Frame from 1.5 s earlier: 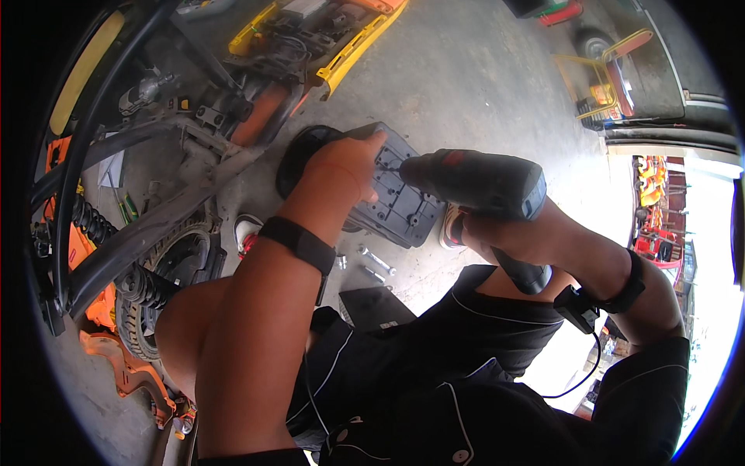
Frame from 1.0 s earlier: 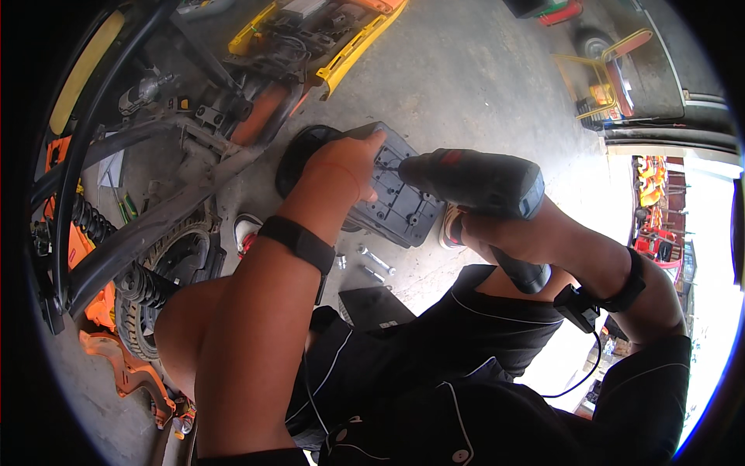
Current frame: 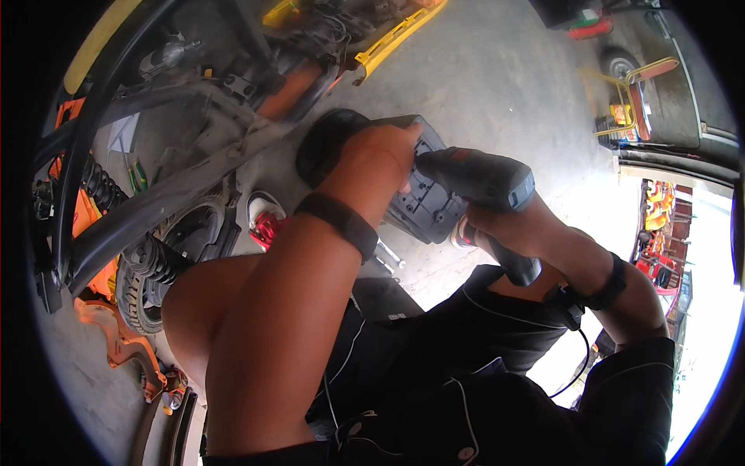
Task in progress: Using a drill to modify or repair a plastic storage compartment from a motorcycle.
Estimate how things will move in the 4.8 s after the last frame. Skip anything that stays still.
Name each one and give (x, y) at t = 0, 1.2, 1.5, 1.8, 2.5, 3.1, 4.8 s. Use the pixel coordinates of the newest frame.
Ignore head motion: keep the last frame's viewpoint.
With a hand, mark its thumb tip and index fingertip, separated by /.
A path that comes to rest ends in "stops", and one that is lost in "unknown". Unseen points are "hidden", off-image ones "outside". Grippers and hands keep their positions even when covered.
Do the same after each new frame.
black and blue cordless drill: (483, 184) (502, 193) (519, 200) (493, 189) (510, 196) (572, 192) (581, 189)
left hand: (400, 187)/(413, 123) (400, 189)/(415, 125) (398, 187)/(413, 125) (401, 187)/(415, 125) (398, 188)/(413, 126) (394, 192)/(410, 122) (401, 227)/(401, 183)
right hand: (481, 218)/(457, 173) (486, 225)/(481, 203) (497, 232)/(494, 209) (478, 220)/(475, 203) (491, 228)/(487, 208) (549, 224)/(544, 211) (576, 205)/(570, 180)

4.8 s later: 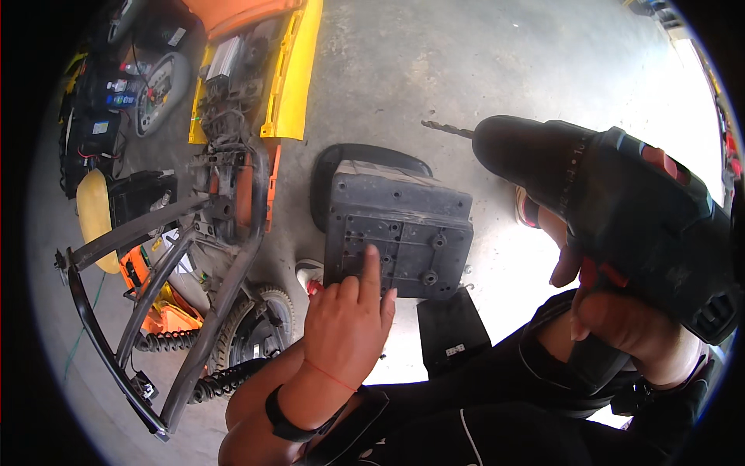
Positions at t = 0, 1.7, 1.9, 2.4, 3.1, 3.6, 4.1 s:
black and blue cordless drill: (617, 216) (586, 212) (597, 213) (592, 218) (505, 307) (494, 305) (475, 318)
gray plastic motorcycle storage compartment: (393, 227) (393, 227) (393, 227) (393, 227) (381, 228) (379, 223) (377, 221)
left hand: (389, 299)/(369, 252) (343, 305)/(314, 225) (352, 300)/(337, 219) (378, 315)/(367, 259) (357, 287)/(309, 194) (369, 284)/(320, 193) (369, 280)/(321, 198)
right hand: (585, 298)/(598, 177) (556, 284)/(542, 227) (551, 280)/(541, 239) (546, 290)/(538, 243) (480, 364)/(465, 319) (474, 359)/(461, 327) (458, 367)/(448, 341)

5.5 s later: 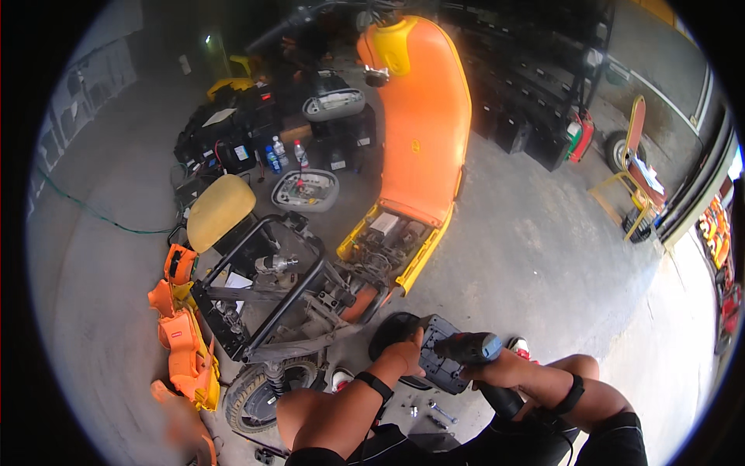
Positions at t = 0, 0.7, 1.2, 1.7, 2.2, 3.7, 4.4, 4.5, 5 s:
left hand: (423, 376)/(415, 328) (430, 374)/(425, 326) (433, 373)/(423, 328) (439, 373)/(425, 327) (431, 375)/(412, 343) stops
right hand: (463, 376)/(453, 355) (461, 377)/(450, 349) (462, 377)/(457, 357) (468, 379)/(459, 349) (463, 377)/(460, 365) (473, 375)/(454, 347) (474, 373)/(455, 345) stops

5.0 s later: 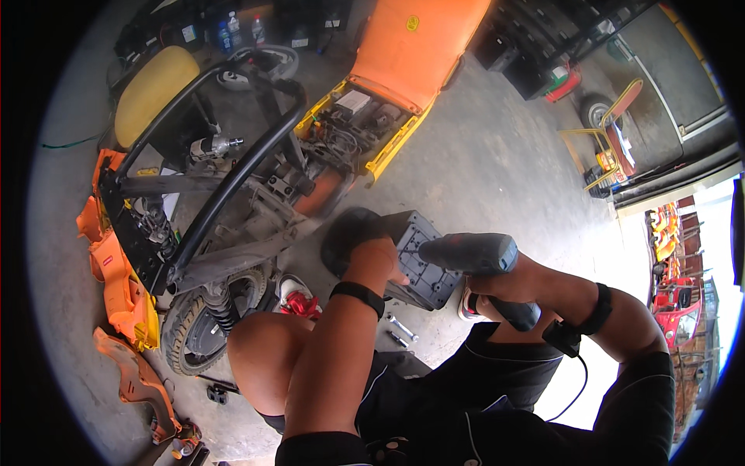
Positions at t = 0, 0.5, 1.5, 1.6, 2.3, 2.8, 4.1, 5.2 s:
black and blue cordless drill: (473, 256) (476, 260) (443, 268) (447, 267) (466, 259) (466, 259) (491, 281) (476, 269)
left hand: (405, 282)/(380, 248) (407, 282)/(384, 250) (406, 283)/(390, 260) (407, 282)/(393, 262) (409, 277)/(386, 257) (408, 276)/(388, 260) (404, 280)/(378, 254) (408, 280)/(383, 255)
right hand: (480, 288)/(448, 253) (477, 289)/(449, 254) (461, 296)/(442, 271) (461, 298)/(443, 274) (473, 289)/(448, 257) (472, 288)/(442, 253) (480, 307)/(477, 295) (479, 296)/(455, 262)

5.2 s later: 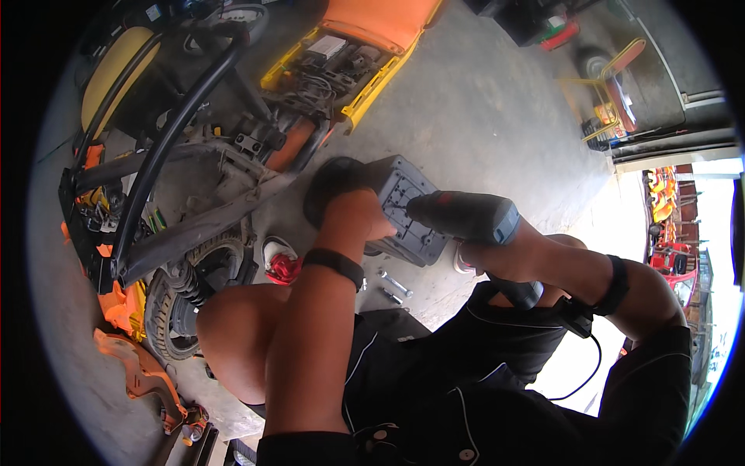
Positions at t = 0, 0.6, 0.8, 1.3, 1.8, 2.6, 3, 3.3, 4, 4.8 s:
black and blue cordless drill: (469, 220) (469, 216) (470, 216) (470, 214) (456, 212) (460, 212) (463, 212) (450, 211) (462, 210) (512, 227)
right hand: (474, 251)/(445, 212) (475, 254)/(445, 217) (474, 248)/(441, 211) (474, 250)/(444, 213) (462, 250)/(433, 217) (463, 249)/(433, 213) (464, 246)/(435, 210) (455, 243)/(431, 209) (450, 244)/(442, 231) (494, 262)/(489, 245)

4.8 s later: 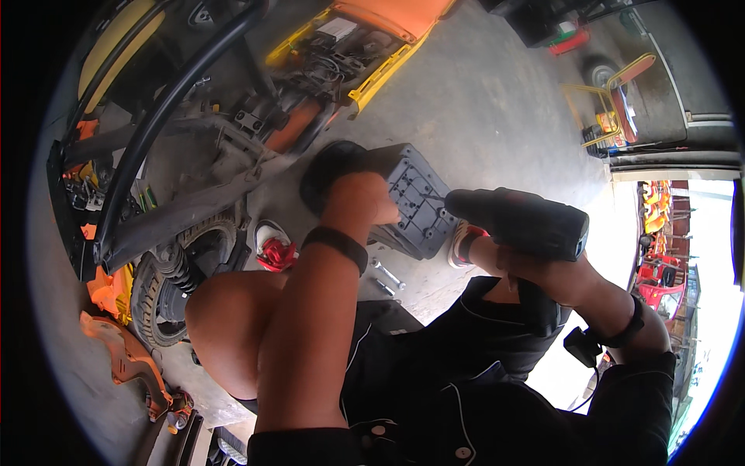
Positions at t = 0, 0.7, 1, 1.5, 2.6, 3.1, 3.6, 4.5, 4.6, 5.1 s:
black and blue cordless drill: (523, 227) (543, 200) (557, 203) (555, 206) (563, 187) (613, 195) (564, 176) (581, 185) stops
gray plastic motorcycle storage compartment: (397, 197) (406, 201) (420, 195) (421, 190) (412, 199) (427, 146) (456, 149) (554, 164) stops
left hand: (395, 221)/(372, 202) (378, 230)/(362, 170) (383, 236)/(375, 166) (392, 224)/(392, 153) (366, 229)/(422, 176) (385, 139)/(345, 56) unknown
right hand: (503, 261)/(498, 243) (525, 220)/(515, 201) (551, 214)/(545, 196) (545, 219)/(535, 193) (549, 195)/(542, 185) (603, 187)/(599, 183) (557, 172)/(551, 156) (572, 190)/(558, 176) stops

